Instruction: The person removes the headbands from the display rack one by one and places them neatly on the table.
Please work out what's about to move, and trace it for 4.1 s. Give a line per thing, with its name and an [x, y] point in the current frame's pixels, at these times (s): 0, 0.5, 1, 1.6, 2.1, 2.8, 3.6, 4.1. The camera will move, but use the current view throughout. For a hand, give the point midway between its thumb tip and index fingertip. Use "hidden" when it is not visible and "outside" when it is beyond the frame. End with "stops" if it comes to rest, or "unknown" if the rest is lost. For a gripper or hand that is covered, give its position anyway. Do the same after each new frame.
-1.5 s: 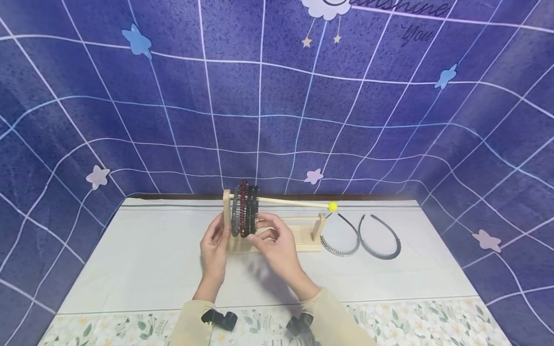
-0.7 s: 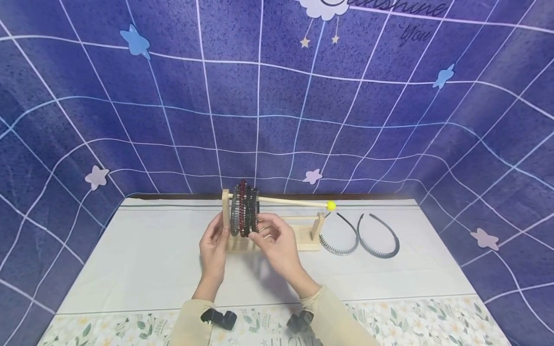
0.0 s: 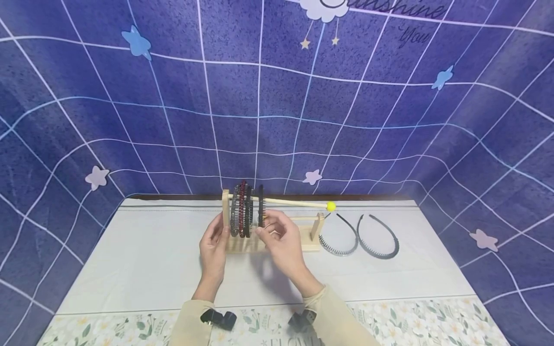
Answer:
black toothed headband: [261, 207] [269, 204] [275, 203] [279, 202] [282, 200] [287, 199] [302, 197] [311, 195]
right hand: [253, 222] [262, 219] [269, 217] [275, 215] [279, 214] [284, 214] [299, 212] [308, 211]

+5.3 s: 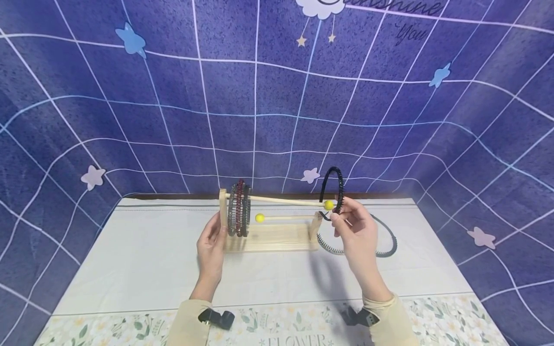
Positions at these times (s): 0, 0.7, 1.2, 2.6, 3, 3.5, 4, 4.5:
black toothed headband: [332, 193] [343, 198] [352, 207] [385, 217] [384, 221] [387, 225] [399, 227] [407, 228]
right hand: [328, 208] [336, 214] [346, 219] [382, 227] [384, 233] [388, 239] [397, 246] [408, 248]

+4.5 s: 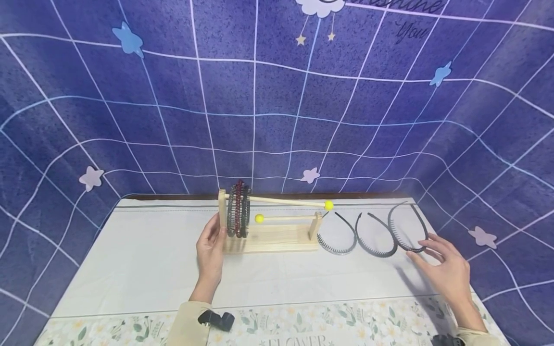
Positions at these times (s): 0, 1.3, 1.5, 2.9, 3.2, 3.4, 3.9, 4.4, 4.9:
black toothed headband: [408, 228] [419, 240] [419, 240] [414, 236] stops
right hand: [408, 249] [424, 258] [425, 256] [426, 249] [428, 245] [427, 242] [420, 232] [401, 227] [372, 229]

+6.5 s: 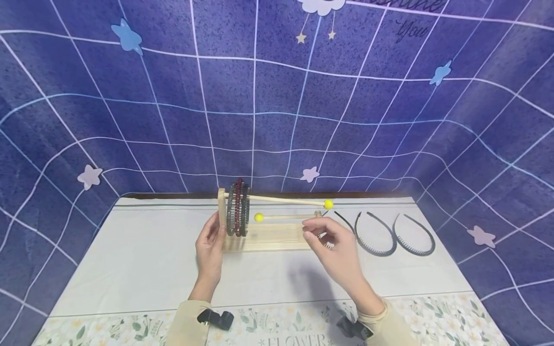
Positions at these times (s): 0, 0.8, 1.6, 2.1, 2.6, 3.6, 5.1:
black toothed headband: [244, 210] [244, 210] [244, 210] [245, 207] [246, 206] [250, 201] [269, 191]
right hand: [298, 230] [265, 230] [243, 221] [236, 219] [237, 220] [244, 217] [268, 206]

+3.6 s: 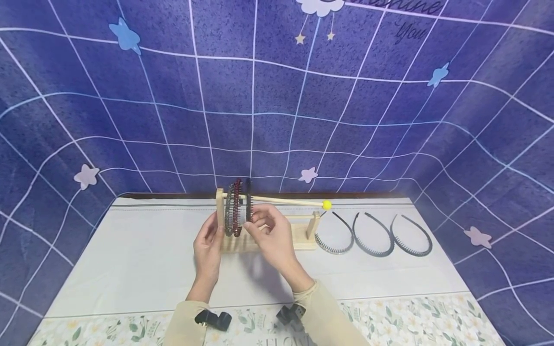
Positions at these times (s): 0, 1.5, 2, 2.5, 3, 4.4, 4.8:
black toothed headband: [248, 202] [268, 192] [279, 191] [291, 191] [304, 191] [335, 192] [341, 195]
right hand: [242, 217] [266, 207] [277, 206] [290, 205] [303, 205] [336, 207] [342, 209]

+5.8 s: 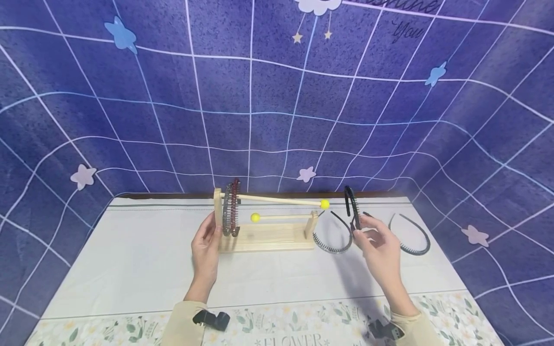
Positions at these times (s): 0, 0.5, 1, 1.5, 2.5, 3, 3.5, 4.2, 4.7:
black toothed headband: [352, 210] [358, 217] [366, 224] [361, 230] [362, 240] [356, 253] [350, 262] [344, 283] [344, 286]
right hand: [351, 226] [361, 233] [366, 239] [364, 250] [368, 264] [364, 275] [360, 284] [355, 303] [353, 308]

